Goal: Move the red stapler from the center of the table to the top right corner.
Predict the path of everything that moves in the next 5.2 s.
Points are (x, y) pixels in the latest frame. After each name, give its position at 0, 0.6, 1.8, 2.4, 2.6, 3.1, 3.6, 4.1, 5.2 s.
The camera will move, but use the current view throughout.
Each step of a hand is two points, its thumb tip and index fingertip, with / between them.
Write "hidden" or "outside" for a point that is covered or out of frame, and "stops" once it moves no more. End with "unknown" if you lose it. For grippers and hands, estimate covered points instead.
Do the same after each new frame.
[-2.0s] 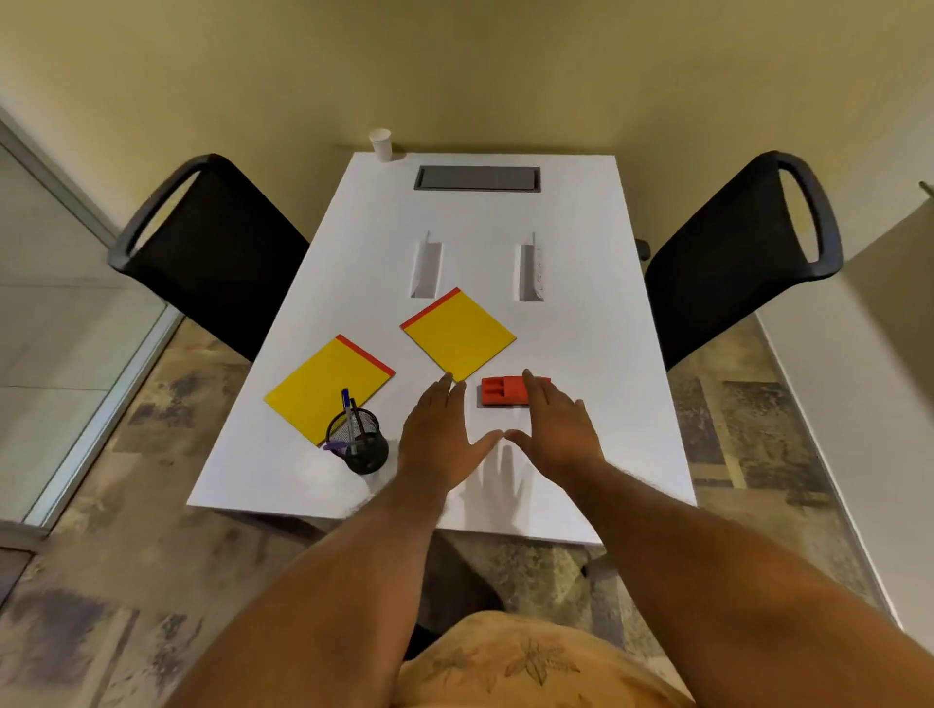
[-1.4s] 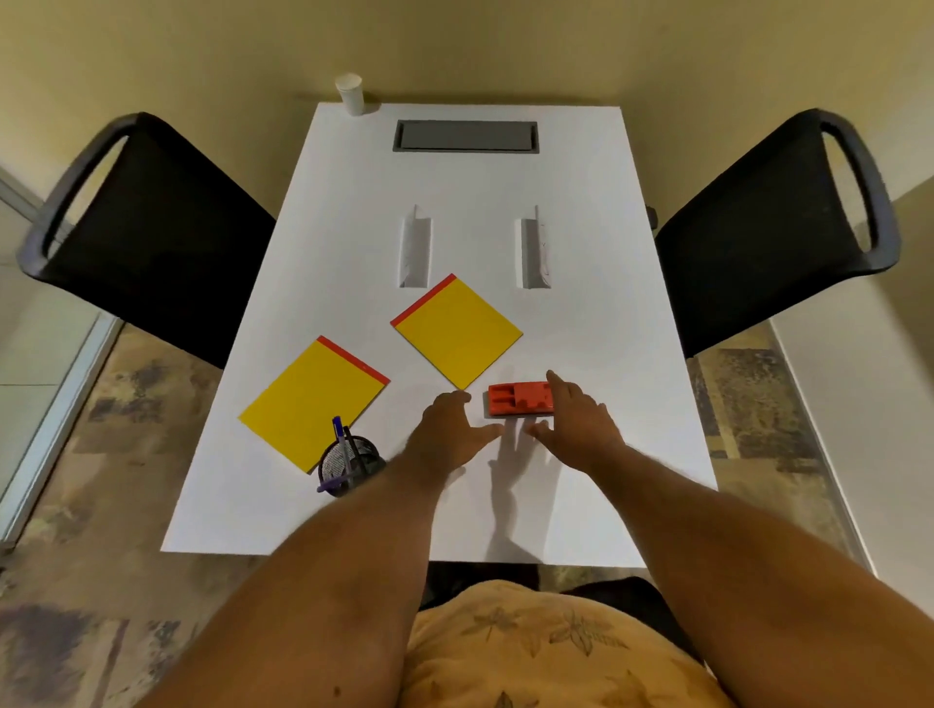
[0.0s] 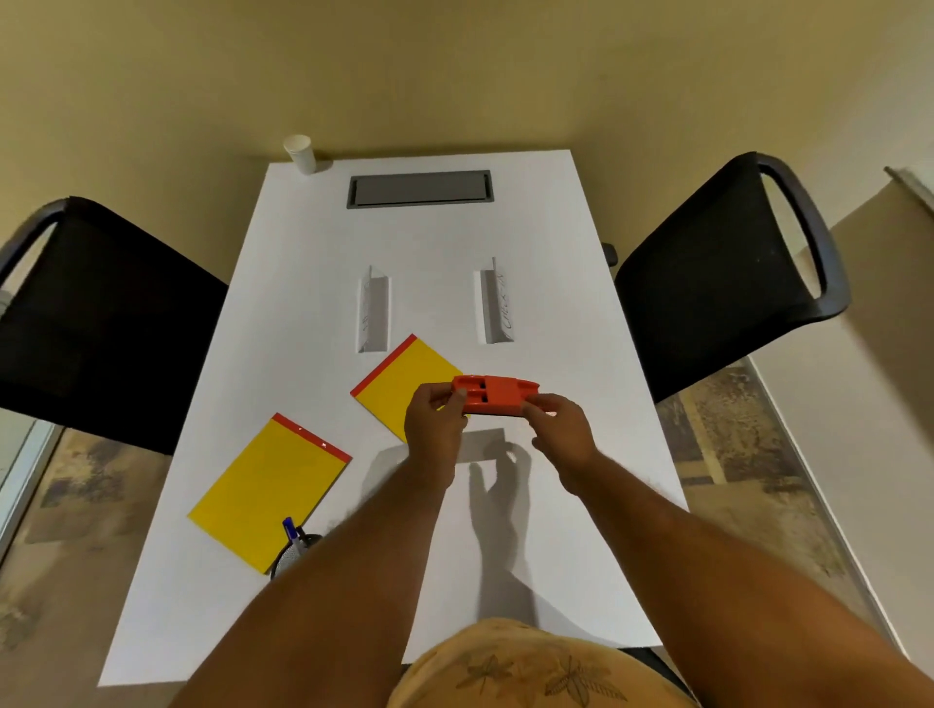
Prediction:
red stapler: (495, 394) (572, 401) (878, 327) (792, 171) (756, 152) (687, 122) (634, 115) (571, 130) (515, 156)
left hand: (461, 390)/(454, 389) (543, 391)/(530, 371) (871, 305)/(835, 303) (775, 155)/(748, 165) (759, 144)/(728, 150) (711, 112)/(692, 122) (647, 103)/(629, 119) (580, 123)/(573, 132) (557, 149)/(553, 154)
right hand: (527, 405)/(525, 401) (609, 420)/(606, 405) (926, 366)/(931, 324) (841, 188)/(844, 157) (800, 171)/(802, 144) (732, 129)/(725, 113) (670, 114)/(674, 98) (592, 127)/(592, 120) (555, 158)/(539, 153)

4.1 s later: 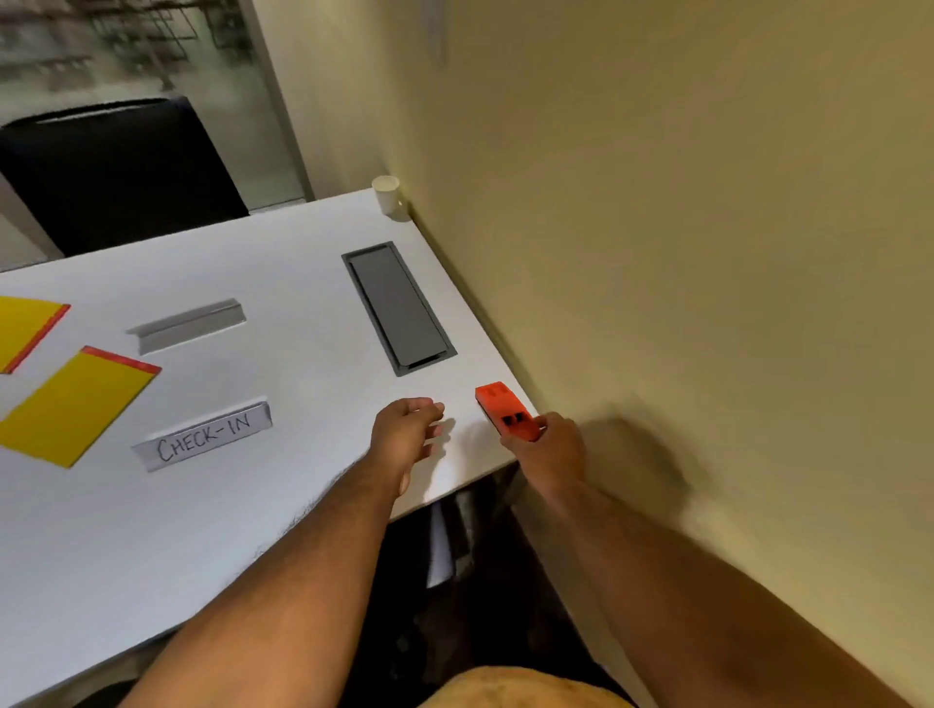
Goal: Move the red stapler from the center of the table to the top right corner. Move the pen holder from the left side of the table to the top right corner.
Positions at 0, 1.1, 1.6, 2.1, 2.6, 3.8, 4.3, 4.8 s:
red stapler: (506, 412) (490, 371) (490, 363) stops
left hand: (439, 408)/(435, 407) (448, 405)/(446, 405) (452, 415)/(450, 414) (452, 417)/(450, 416) (435, 431)/(430, 427) outside outside outside
right hand: (500, 435)/(524, 432) (496, 418)/(501, 394) (509, 408)/(506, 372) (507, 416)/(506, 374) (501, 429)/(489, 401) outside outside outside

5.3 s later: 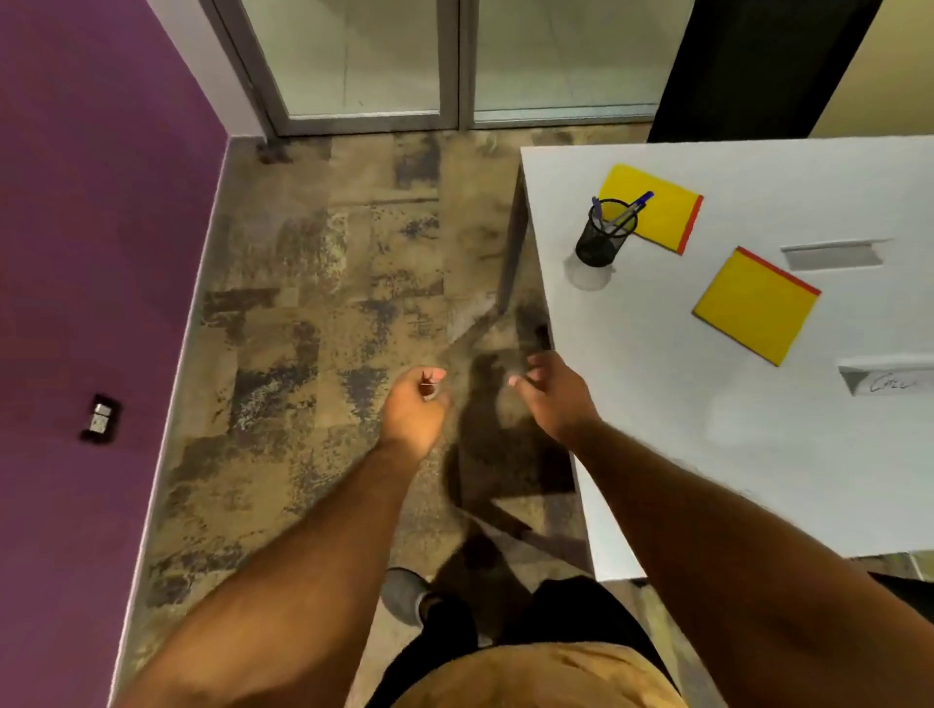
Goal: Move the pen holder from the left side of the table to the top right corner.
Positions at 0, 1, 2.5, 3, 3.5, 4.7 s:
black mesh pen holder: (604, 234) (608, 236) outside outside outside outside
left hand: (444, 390)/(441, 376) (491, 157)/(491, 152) outside outside outside outside
right hand: (509, 375)/(527, 362) (578, 228)/(600, 226) outside outside outside outside

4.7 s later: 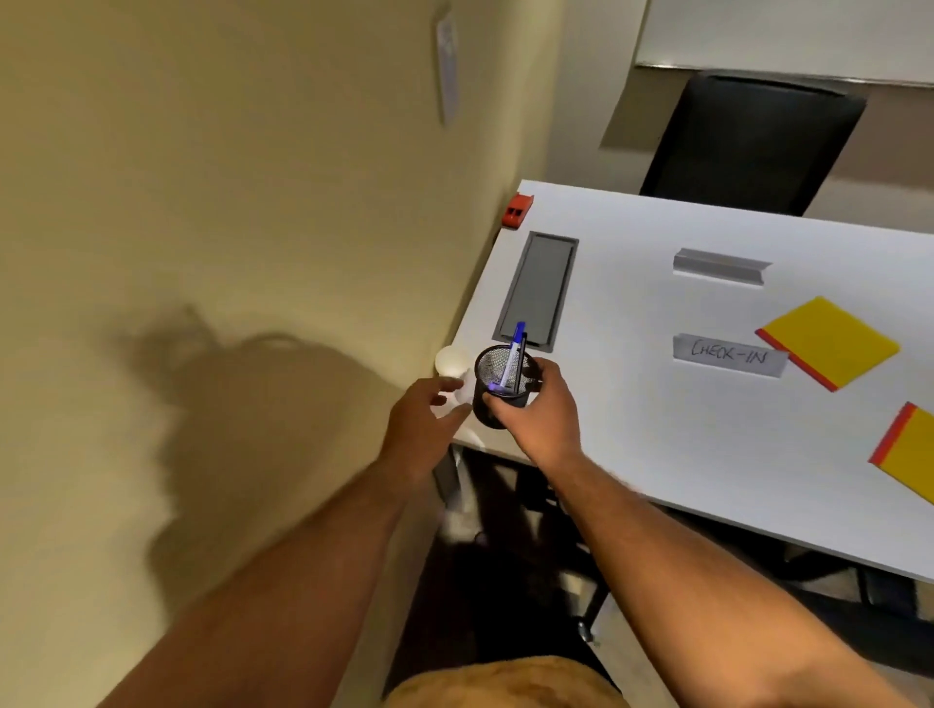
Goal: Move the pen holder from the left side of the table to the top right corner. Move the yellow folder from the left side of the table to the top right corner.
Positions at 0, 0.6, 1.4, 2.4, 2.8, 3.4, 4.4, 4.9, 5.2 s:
black mesh pen holder: (504, 385) (492, 333) (483, 328) (474, 328) stops
left hand: (467, 409)/(462, 385) (461, 338)/(458, 321) (471, 329)/(467, 319) (466, 337)/(461, 327) (475, 376)/(466, 364) (714, 540)/(700, 514) outside outside outside
right hand: (482, 393)/(515, 363) (477, 338)/(506, 316) (478, 335)/(496, 309) (504, 357)/(520, 335) (527, 393)/(545, 370) (760, 568)/(767, 520) outside outside outside

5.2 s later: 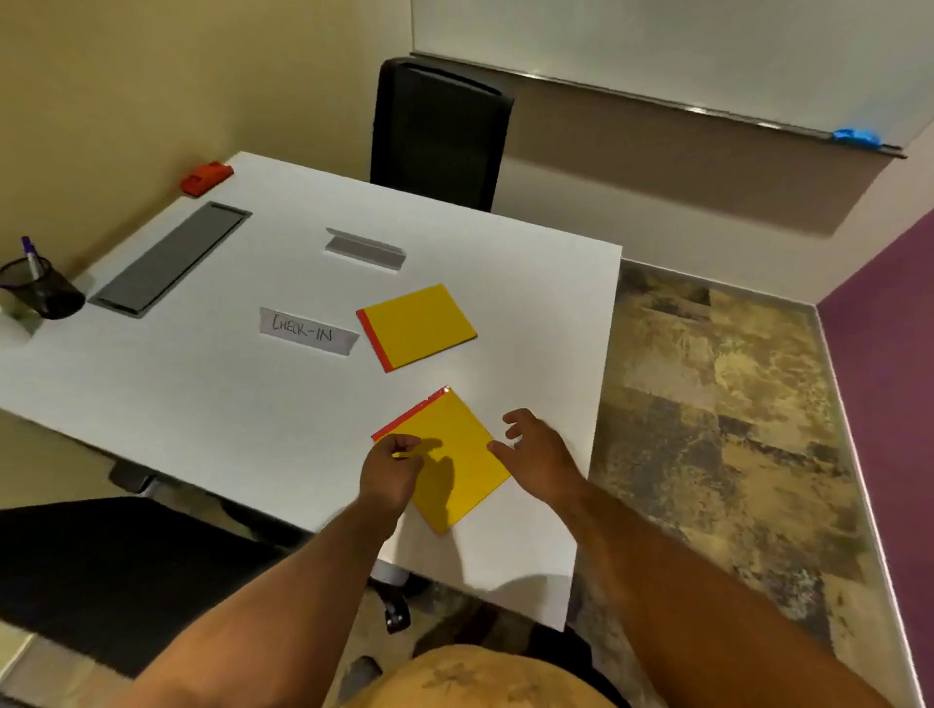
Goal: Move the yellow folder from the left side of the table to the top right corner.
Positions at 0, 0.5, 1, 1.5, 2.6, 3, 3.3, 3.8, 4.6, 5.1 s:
yellow folder with red edge: (444, 457) (438, 459) (465, 481) (450, 463) (408, 350) (417, 361) (426, 356) (426, 318) (530, 268) (553, 212)
left hand: (416, 464)/(419, 448) (446, 484)/(422, 472) (457, 493)/(457, 496) (428, 482)/(411, 491) (445, 360)/(425, 378) (438, 345)/(419, 371) (444, 340)/(430, 362) (470, 305)/(441, 314) (606, 264)/(568, 279) (612, 206)/(592, 208)
right hand: (489, 445)/(504, 422) (492, 460)/(490, 426) (497, 466)/(501, 455) (491, 427)/(492, 427) (428, 301)/(415, 291) (434, 327)/(428, 302) (442, 316)/(435, 306) (477, 270)/(461, 265) (610, 231)/(594, 225) (631, 181)/(613, 171)

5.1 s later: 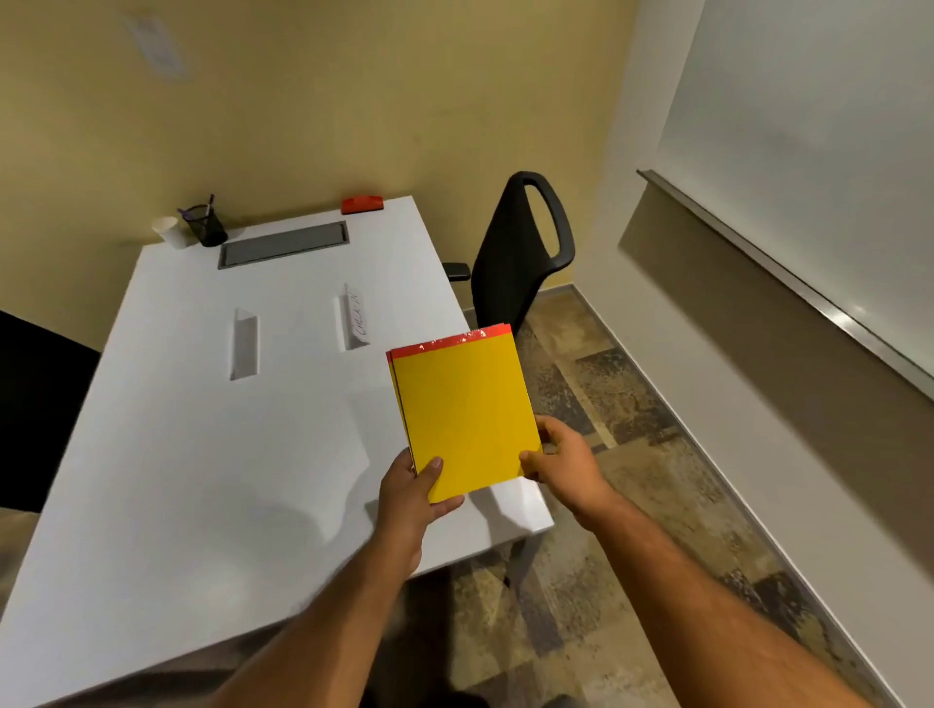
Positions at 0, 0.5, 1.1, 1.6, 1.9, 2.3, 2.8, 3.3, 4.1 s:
yellow folder with red edge: (464, 412) (502, 338) (452, 265) (508, 180) (501, 176) (465, 172) (431, 180) (411, 169) (330, 176)
left hand: (440, 459)/(431, 442) (482, 379)/(468, 364) (445, 309)/(431, 299) (502, 221)/(494, 210) (498, 220)/(491, 211) (466, 210)/(459, 203) (444, 207)/(432, 202) (438, 187)/(422, 181) (358, 191)/(350, 193)
right hand: (530, 456)/(523, 425) (561, 371)/(554, 343) (510, 276)/(498, 246) (557, 187)/(541, 167) (545, 182)/(529, 165) (503, 169)/(487, 155) (464, 170)/(454, 172) (436, 165)/(423, 169) (356, 182)/(342, 180)

